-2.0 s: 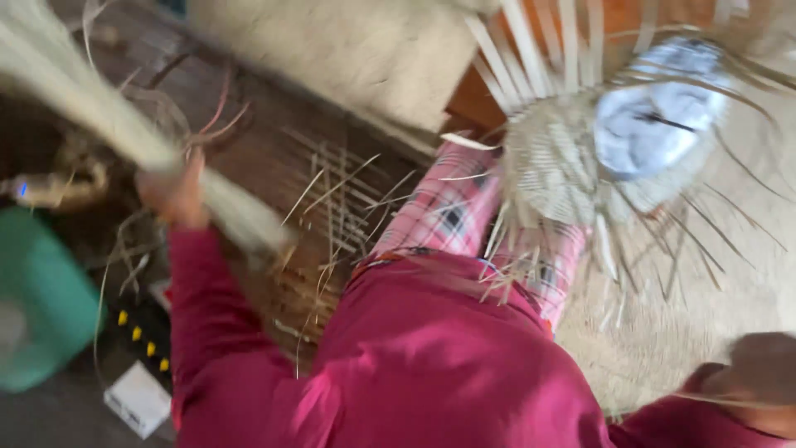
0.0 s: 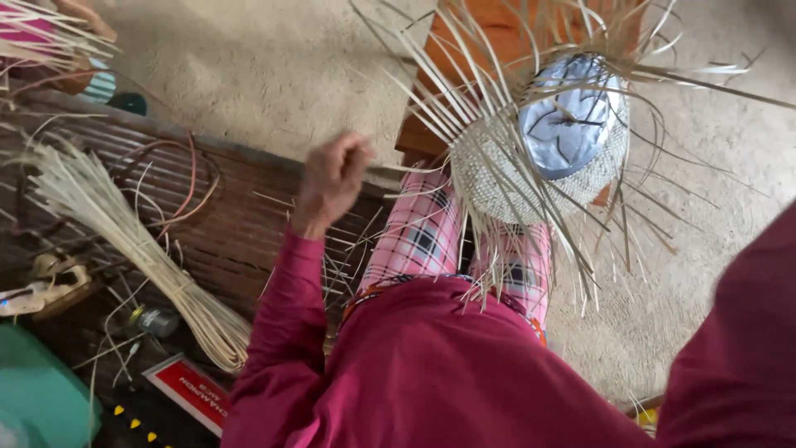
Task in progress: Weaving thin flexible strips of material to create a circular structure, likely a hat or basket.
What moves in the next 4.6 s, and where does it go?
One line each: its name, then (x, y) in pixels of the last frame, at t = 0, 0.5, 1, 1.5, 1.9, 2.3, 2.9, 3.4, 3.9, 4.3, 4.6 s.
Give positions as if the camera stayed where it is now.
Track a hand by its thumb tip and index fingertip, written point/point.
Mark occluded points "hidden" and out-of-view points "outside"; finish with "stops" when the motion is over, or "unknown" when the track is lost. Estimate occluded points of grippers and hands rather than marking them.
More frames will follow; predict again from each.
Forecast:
left hand: (369, 145)/(370, 153) (414, 166)/(407, 169) (435, 153)/(429, 165) (433, 150)/(431, 154) (435, 151)/(436, 148) (435, 148)/(435, 148) (429, 147)/(431, 148) (430, 139)/(438, 136) (441, 138)/(444, 141) (437, 128)/(450, 136) (448, 133)/(446, 136)
right hand: (685, 69)/(663, 50) (470, 117)/(470, 110) (469, 110)/(464, 106) (460, 126)/(476, 103) (466, 133)/(480, 113) (465, 114)/(471, 111) (429, 126)/(425, 125) (445, 117)/(431, 120) (468, 114)/(455, 123) (465, 111)/(463, 124) (450, 106)/(446, 104)

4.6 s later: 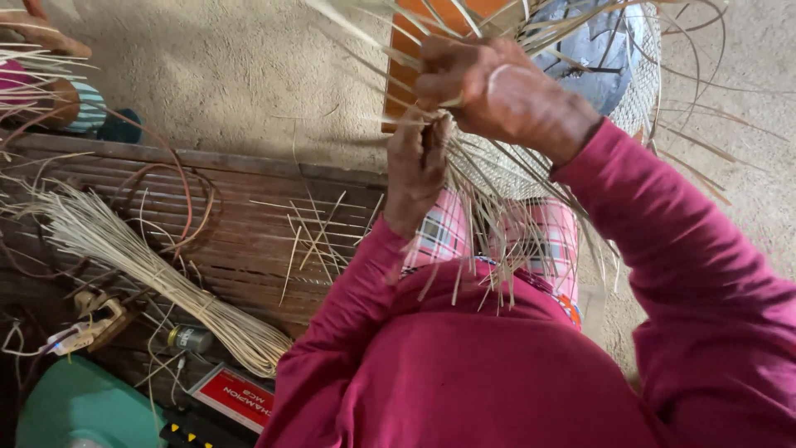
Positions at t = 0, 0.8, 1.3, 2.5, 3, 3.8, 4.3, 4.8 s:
partly woven straw hat on a form: (553, 102) (554, 93) (559, 103) (529, 99) (529, 99) (529, 99) (529, 99) (519, 94)
single long straw strip: hidden hidden hidden hidden (159, 345) (323, 420) (235, 245) (235, 245)
left hand: (443, 122)/(441, 126) (440, 113)/(443, 103) (441, 105)/(438, 108) (440, 188)/(491, 210) outside (312, 366)/(313, 371) (333, 187)/(328, 180) (414, 140)/(417, 164)
right hand: (439, 94)/(435, 94) (488, 153)/(488, 153) (538, 191)/(538, 201) outside (397, 387)/(393, 384) unknown

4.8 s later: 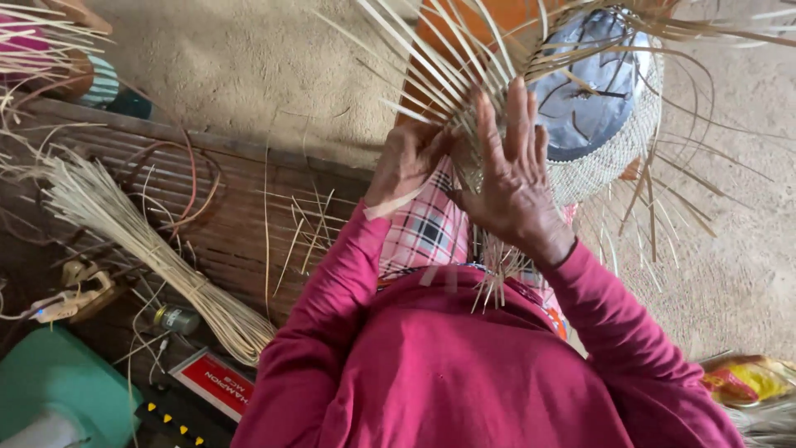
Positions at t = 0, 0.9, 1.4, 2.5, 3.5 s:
left hand: (454, 138)/(452, 162) (502, 75)/(478, 90) (507, 73)/(513, 64) (498, 75)/(502, 74) (515, 68)/(513, 67)
right hand: (461, 182)/(486, 100) (542, 88)/(545, 80) (568, 67)/(567, 82) (507, 58)/(514, 55) (441, 164)/(423, 158)

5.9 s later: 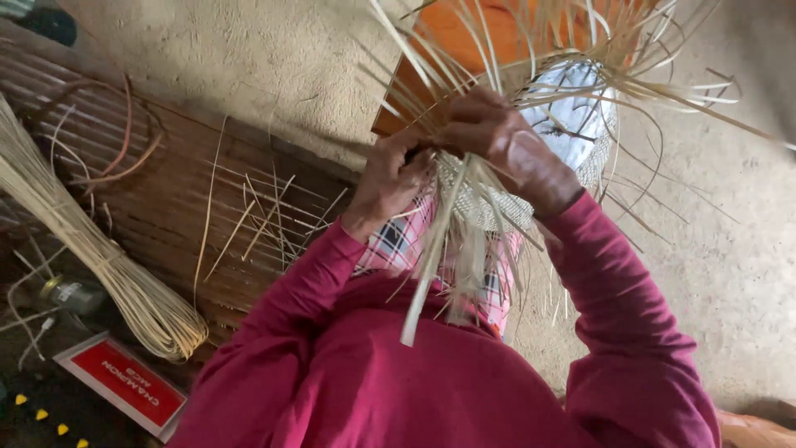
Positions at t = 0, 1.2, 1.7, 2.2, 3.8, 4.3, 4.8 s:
left hand: (433, 163)/(437, 163) (427, 147)/(441, 148) (445, 169)/(437, 127) (445, 139)/(442, 145) (440, 138)/(456, 125) (428, 126)/(464, 117) (458, 127)/(454, 140)
right hand: (438, 152)/(446, 146) (446, 127)/(449, 136) (460, 103)/(445, 101) (457, 134)/(451, 133) (460, 108)/(459, 101) (462, 103)/(464, 107) (476, 117)/(479, 120)

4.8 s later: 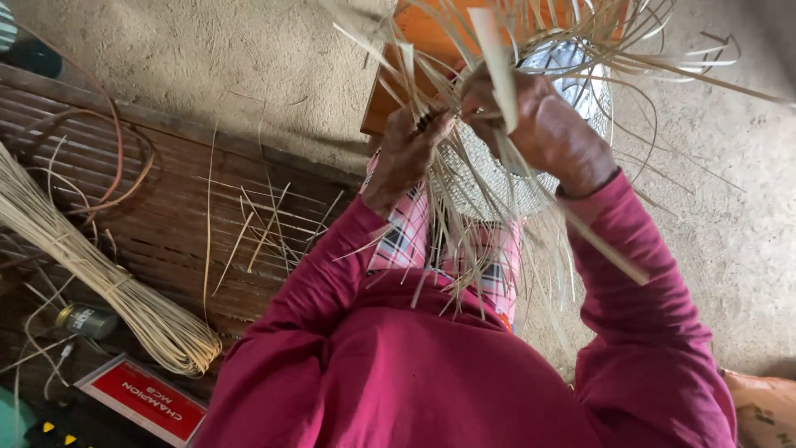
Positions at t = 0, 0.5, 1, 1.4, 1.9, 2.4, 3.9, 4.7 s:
left hand: (448, 115)/(444, 129) (443, 113)/(439, 110) (453, 114)/(444, 125) (455, 116)/(455, 109) (451, 111)/(449, 124) (459, 111)/(462, 100) (477, 97)/(481, 98) (481, 98)/(471, 72)
right hand: (464, 104)/(468, 107) (466, 85)/(472, 97) (464, 105)/(470, 112) (467, 85)/(450, 85) (471, 86)/(464, 92) (463, 89)/(468, 73) (494, 83)/(488, 100) (482, 104)/(485, 105)

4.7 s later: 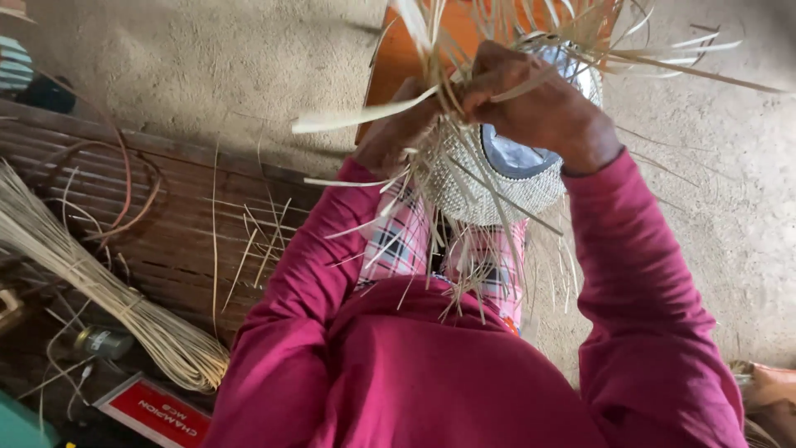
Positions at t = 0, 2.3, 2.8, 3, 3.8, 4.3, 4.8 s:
partly woven straw hat on a form: (512, 134) (543, 120) (543, 121) (543, 121) (542, 125) (541, 133) (524, 134)
left hand: (464, 101)/(456, 76) (493, 100)/(492, 97) (496, 83)/(480, 98) (473, 89)/(483, 91) (494, 90)/(487, 80) (480, 99)/(451, 86) (452, 144)/(454, 128)
right hand: (464, 107)/(467, 108) (537, 90)/(535, 103) (522, 54)/(520, 74) (475, 174)/(470, 187) (502, 74)/(508, 75) (415, 150)/(409, 161) (421, 206)/(405, 207)

